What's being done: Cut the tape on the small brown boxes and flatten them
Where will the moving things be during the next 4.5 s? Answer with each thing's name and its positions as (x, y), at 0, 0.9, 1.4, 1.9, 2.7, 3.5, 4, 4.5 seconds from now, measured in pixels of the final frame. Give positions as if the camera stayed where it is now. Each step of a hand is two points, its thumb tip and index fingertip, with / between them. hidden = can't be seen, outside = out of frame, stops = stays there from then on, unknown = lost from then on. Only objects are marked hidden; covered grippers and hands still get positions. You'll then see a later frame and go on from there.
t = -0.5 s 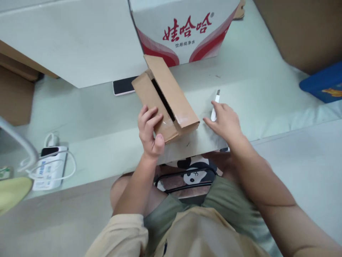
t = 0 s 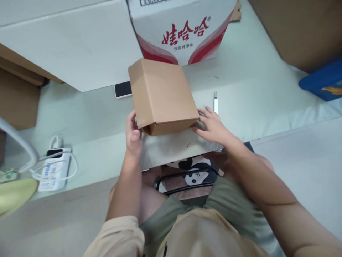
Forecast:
small brown cardboard box: (163, 96) (178, 98) (177, 116) (159, 111) (182, 136) (165, 107) (330, 47) (238, 17)
left hand: (138, 130)/(140, 113) (145, 121)/(142, 125) unknown
right hand: (192, 129)/(191, 116) (217, 104)/(216, 116) (228, 114)/(216, 118) (230, 100)/(216, 111) (212, 108)/(207, 103) (200, 123)/(200, 128) (310, 106)/(312, 113) (224, 64)/(222, 68)

